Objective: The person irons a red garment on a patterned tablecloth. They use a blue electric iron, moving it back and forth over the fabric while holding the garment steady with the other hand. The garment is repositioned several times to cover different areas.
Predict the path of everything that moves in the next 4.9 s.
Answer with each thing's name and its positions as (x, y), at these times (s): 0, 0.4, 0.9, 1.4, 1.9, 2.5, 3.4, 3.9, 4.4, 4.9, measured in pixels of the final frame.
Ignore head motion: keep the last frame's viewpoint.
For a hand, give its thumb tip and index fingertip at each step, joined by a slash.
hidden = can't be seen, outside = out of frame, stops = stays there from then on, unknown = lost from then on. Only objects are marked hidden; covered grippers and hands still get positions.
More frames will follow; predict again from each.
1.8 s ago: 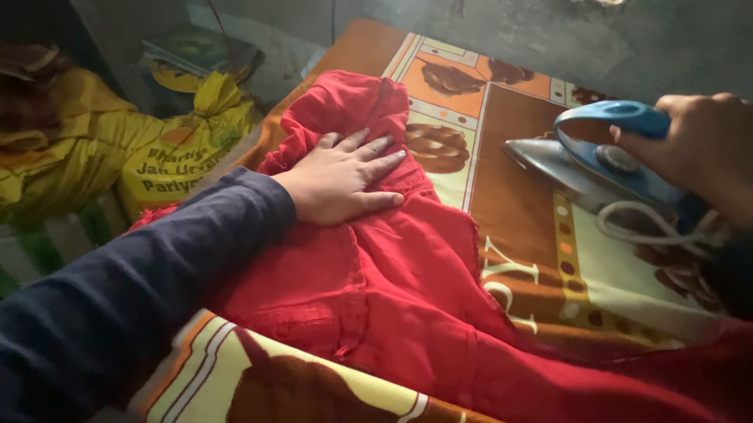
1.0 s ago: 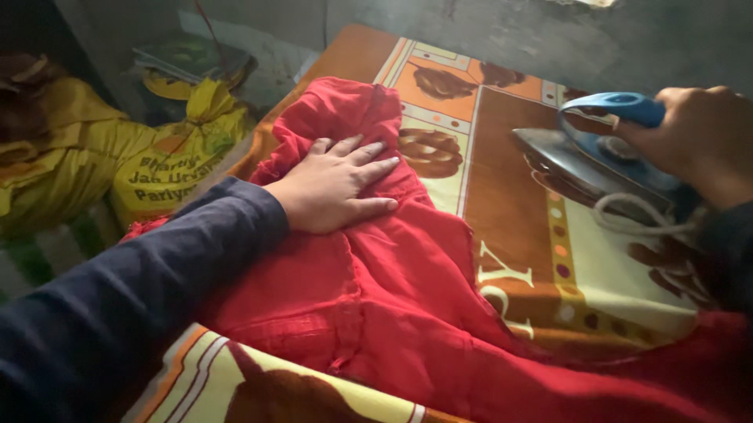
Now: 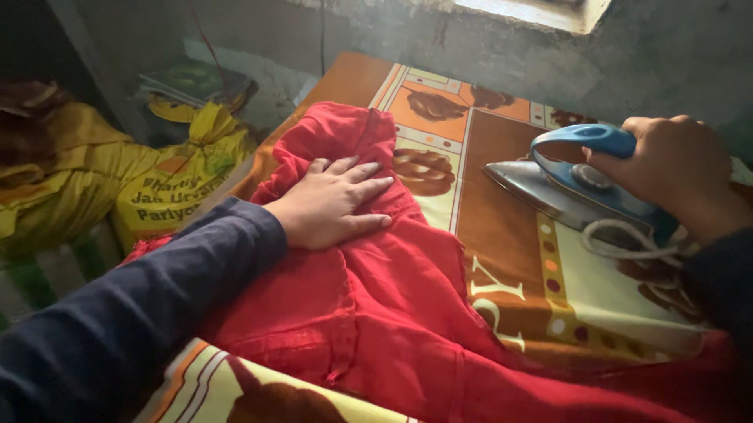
blue electric iron: (586, 186) (593, 206) (607, 242) (603, 205) (601, 231) (589, 203) (612, 246) (593, 184) (612, 242) (608, 220)
right hand: (585, 157)/(625, 149) (596, 185)/(636, 170) (609, 219)/(650, 203) (608, 181)/(648, 173) (607, 208)/(647, 198) (589, 183)/(629, 172) (621, 222)/(657, 213) (589, 160)/(630, 150) (620, 219)/(649, 211) (616, 205)/(652, 202)

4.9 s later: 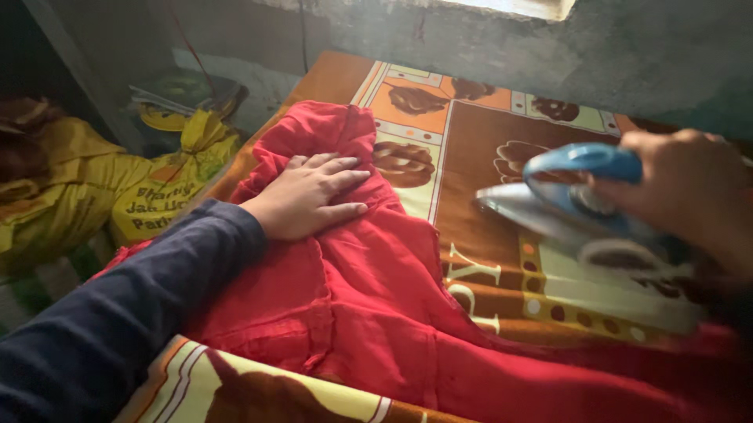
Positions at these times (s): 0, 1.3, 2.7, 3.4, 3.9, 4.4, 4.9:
blue electric iron: (586, 202) (574, 174) (595, 242) (576, 180) (597, 227) (570, 216) (559, 221)
right hand: (592, 186)/(628, 181) (577, 151)/(610, 144) (599, 215)/(634, 203) (572, 155)/(615, 141) (624, 210)/(634, 157) (639, 203)/(637, 149) (611, 279)/(631, 215)

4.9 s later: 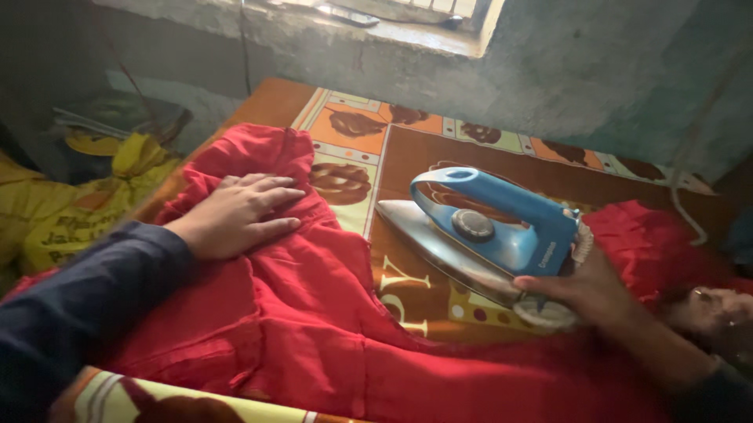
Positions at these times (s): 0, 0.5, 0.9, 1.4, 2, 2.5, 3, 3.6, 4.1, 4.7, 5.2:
blue electric iron: (480, 231) (526, 206) (495, 216) (521, 214) (546, 203) (525, 206) (470, 247) (494, 216) (518, 202) (508, 204) (472, 234)
right hand: (523, 280)/(538, 223) (538, 249)/(560, 231) (532, 262)/(552, 232) (547, 258)/(562, 239) (561, 241)/(589, 217) (553, 248)/(578, 235) (520, 288)/(538, 241) (522, 261)/(547, 238) (528, 240)/(553, 232) (529, 248)/(573, 211) (512, 282)/(548, 242)

